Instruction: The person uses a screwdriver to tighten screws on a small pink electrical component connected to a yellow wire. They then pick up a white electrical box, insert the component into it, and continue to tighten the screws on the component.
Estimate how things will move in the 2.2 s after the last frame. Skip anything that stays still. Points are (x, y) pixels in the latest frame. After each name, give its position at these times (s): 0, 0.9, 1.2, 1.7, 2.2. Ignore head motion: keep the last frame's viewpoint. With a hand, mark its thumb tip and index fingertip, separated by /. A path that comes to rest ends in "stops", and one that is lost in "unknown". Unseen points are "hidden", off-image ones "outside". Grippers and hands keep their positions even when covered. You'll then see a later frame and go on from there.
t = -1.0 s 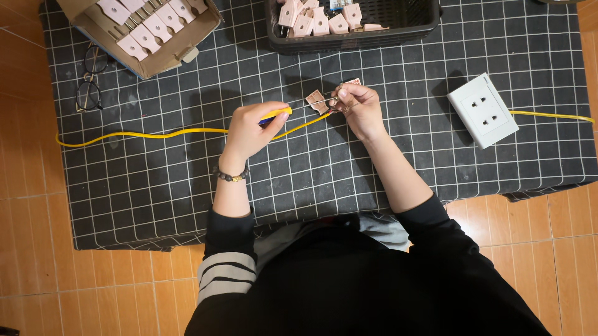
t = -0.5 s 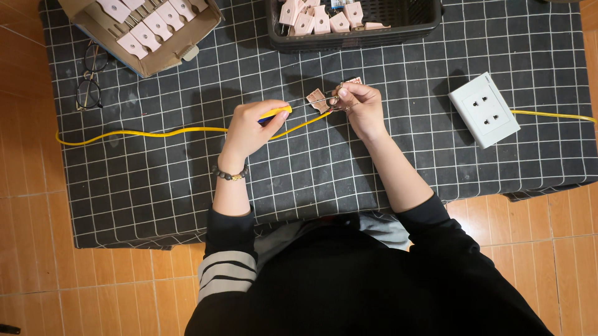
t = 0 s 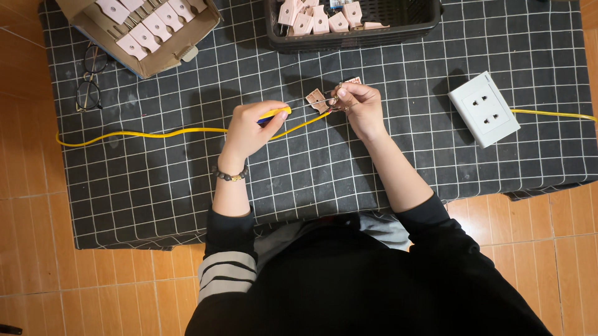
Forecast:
left hand: (286, 113)/(290, 106) (285, 108)/(288, 92) (292, 113)/(294, 97) (294, 112)/(304, 109) (293, 109)/(298, 104)

